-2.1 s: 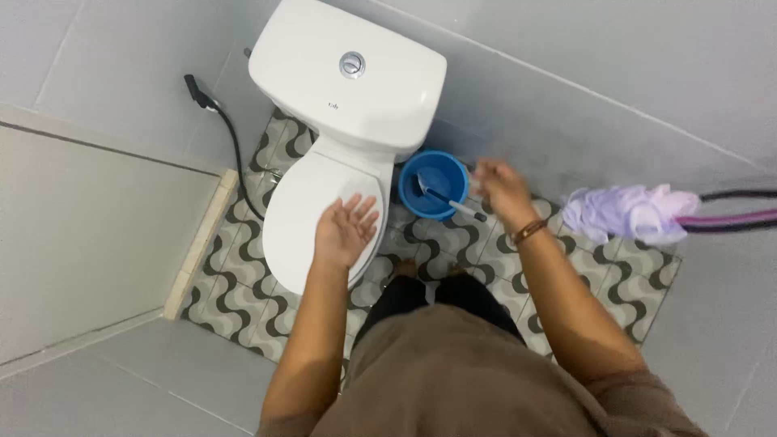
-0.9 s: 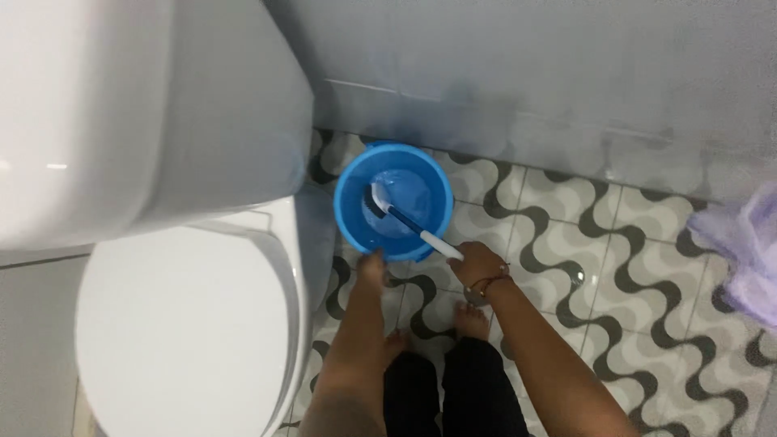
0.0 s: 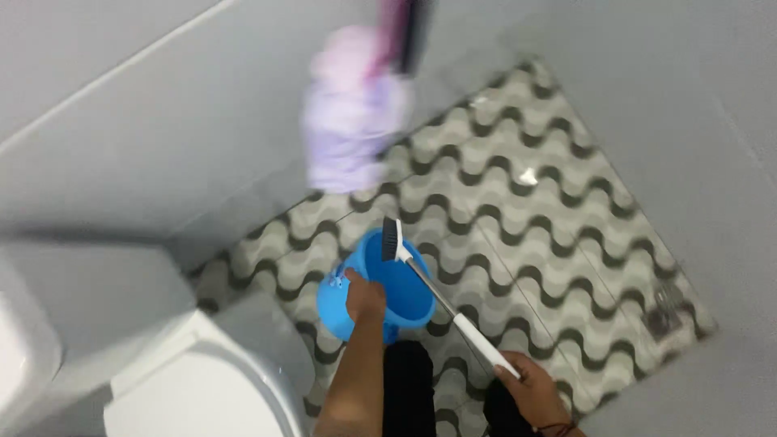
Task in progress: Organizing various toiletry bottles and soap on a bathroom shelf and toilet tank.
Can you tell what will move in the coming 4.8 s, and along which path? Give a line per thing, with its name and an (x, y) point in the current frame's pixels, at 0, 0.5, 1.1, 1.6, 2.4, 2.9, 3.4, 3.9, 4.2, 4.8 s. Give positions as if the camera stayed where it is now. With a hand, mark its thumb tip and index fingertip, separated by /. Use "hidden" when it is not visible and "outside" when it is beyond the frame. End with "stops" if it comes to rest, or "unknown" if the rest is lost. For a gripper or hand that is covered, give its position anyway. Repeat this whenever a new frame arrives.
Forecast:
blue plastic bucket: (379, 286) (531, 249) (644, 279) (660, 257) (675, 285) (656, 297) (619, 287) (622, 265) (574, 280) (450, 301)
white-handled toilet brush: (449, 308) (682, 346) (711, 383) (724, 389) (697, 396) (704, 375) (698, 374) outside outside (556, 251)
left hand: (367, 289)/(343, 268) (542, 245)/(553, 220) (696, 297)/(700, 284) (705, 304)/(710, 284) (697, 284)/(728, 261) (679, 295)/(675, 260) (631, 270)/(624, 250) (617, 267)/(598, 245) (564, 277)/(528, 249) (432, 336)/(397, 329)
right hand: (499, 365)/(496, 358) (699, 436)/(692, 428) outside outside/(723, 436) outside (697, 394)/(692, 400) (699, 409)/(689, 415) outside outside (599, 287)/(604, 296)

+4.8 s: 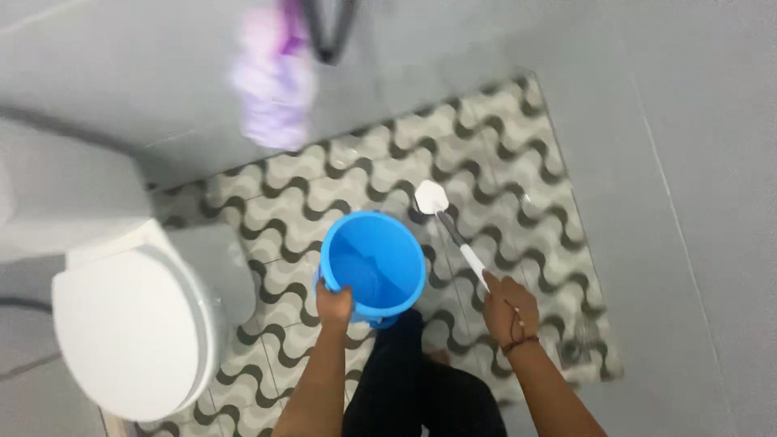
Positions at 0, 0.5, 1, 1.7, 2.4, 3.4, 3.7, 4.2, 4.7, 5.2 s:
blue plastic bucket: (371, 266) (288, 346) outside outside outside (66, 336) (57, 333) (42, 355) outside outside
white-handled toilet brush: (461, 243) (371, 255) (239, 381) (73, 402) (72, 280) (118, 226) (110, 225) stops
left hand: (346, 289)/(321, 277) (272, 388)/(249, 385) outside outside outside (53, 378)/(62, 367) (45, 373)/(53, 361) (20, 403)/(19, 384) outside outside
right hand: (484, 281)/(490, 291) (366, 270)/(370, 260) outside/(194, 418) outside outside/(6, 299) (61, 229)/(82, 229) (31, 249)/(71, 226) (94, 339)/(120, 316) outside/(47, 432) outside

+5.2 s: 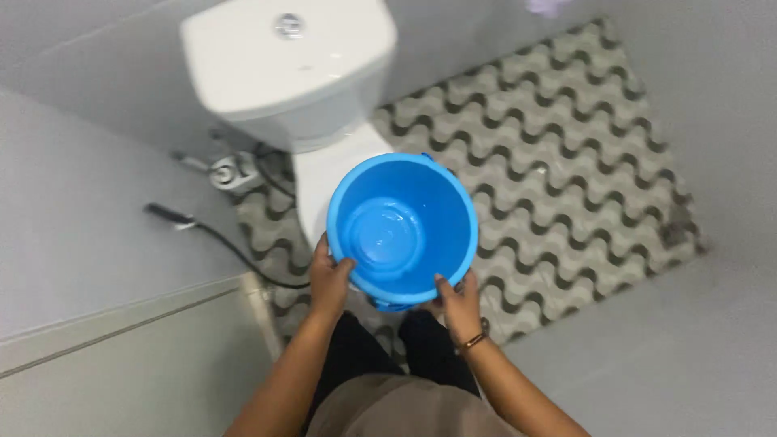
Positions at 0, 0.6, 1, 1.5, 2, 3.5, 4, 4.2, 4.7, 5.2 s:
blue plastic bucket: (402, 229) (559, 195) (497, 149) (450, 151) (414, 132) (418, 143) stops
left hand: (350, 260)/(328, 228) (506, 233)/(489, 227) (479, 189)/(467, 203) (448, 188)/(438, 198) (422, 169)/(414, 174) (476, 71)/(487, 72) (450, 57)/(440, 61) (390, 36)/(375, 45) outside unknown
right hand: (438, 270)/(455, 262) (579, 234)/(602, 228) (530, 162)/(538, 154) (478, 155)/(488, 152) (440, 131)/(448, 130) (499, 94)/(489, 98) (491, 51)/(472, 19) outside outside unknown

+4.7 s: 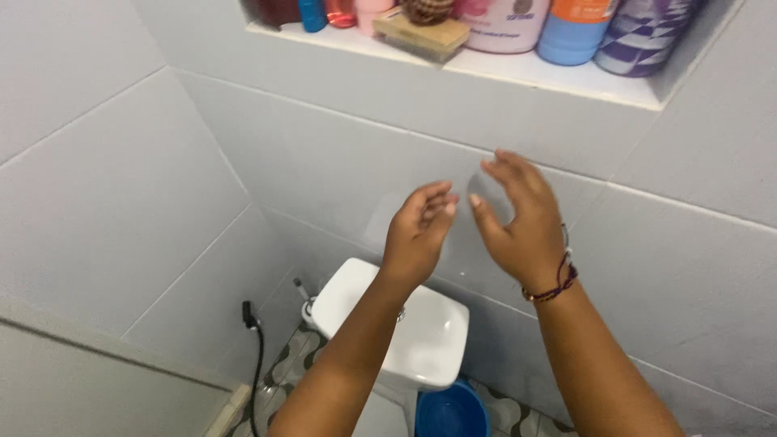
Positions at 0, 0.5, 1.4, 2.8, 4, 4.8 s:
purple patterned bottle: (643, 33) (643, 33) outside (545, 130) (355, 276) (351, 276)
left hand: (452, 209)/(447, 185) outside outside (441, 147)/(429, 143) (362, 262)/(357, 256) (534, 89)/(540, 67)
right hand: (473, 198)/(483, 164) (636, 8)/outside outside unknown

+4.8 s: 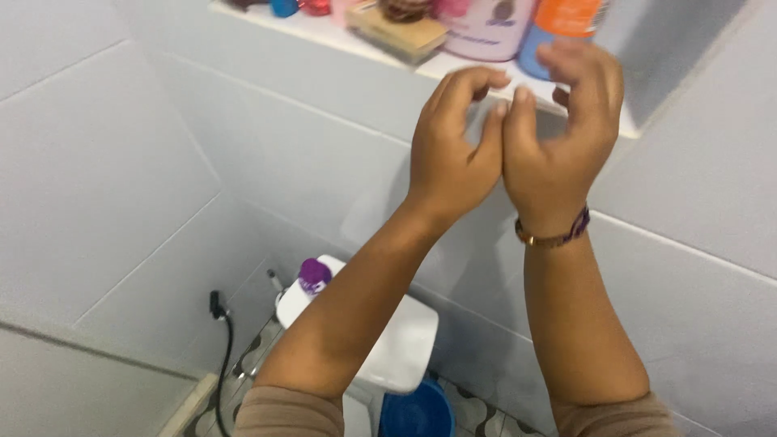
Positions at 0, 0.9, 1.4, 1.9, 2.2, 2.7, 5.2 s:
blue and orange bottle: (563, 24) (578, 25) (498, 154) (357, 308) (349, 322) (342, 318) (342, 338)
large gold and pink bottle: (486, 24) (486, 24) hidden hidden hidden hidden (699, 172)
left hand: (495, 108)/(501, 84) (557, 41)/(558, 12) (525, 140)/(487, 133) (378, 316)/(356, 273) (364, 327)/(346, 293) (359, 322)/(335, 292) (770, 73)/(645, 101)
right hand: (530, 96)/(540, 56) (543, 37)/(582, 5) (453, 181)/(477, 129) (354, 339)/(361, 312) (346, 341)/(353, 326) (357, 329)/(356, 312) (591, 141)/(640, 71)

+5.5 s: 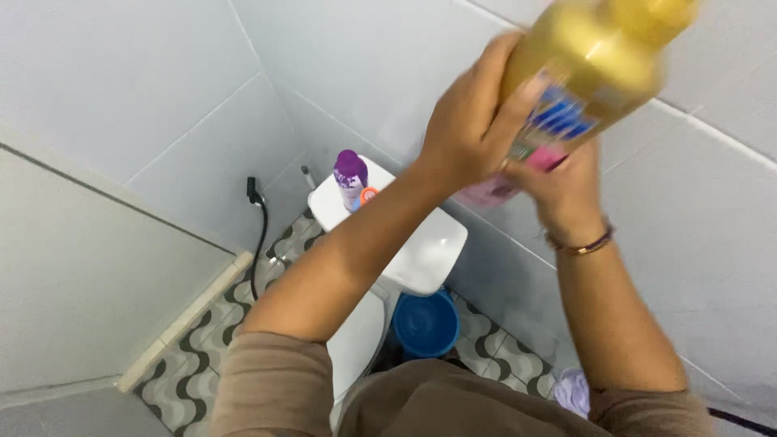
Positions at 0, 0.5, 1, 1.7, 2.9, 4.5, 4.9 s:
large gold and pink bottle: (562, 103) (461, 198) (442, 201) (435, 209) (422, 180) stops
purple mouthwash bottle: hidden hidden hidden hidden outside outside (362, 140)
left hand: (536, 81)/(536, 44) (463, 185)/(446, 172) (455, 193)/(437, 178) (422, 246)/(406, 222) outside outside (366, 139)/(362, 103)
right hand: (499, 162)/(531, 99) (427, 214)/(448, 181) (411, 220)/(431, 190) (427, 241)/(448, 212) outside outside (372, 163)/(392, 133)

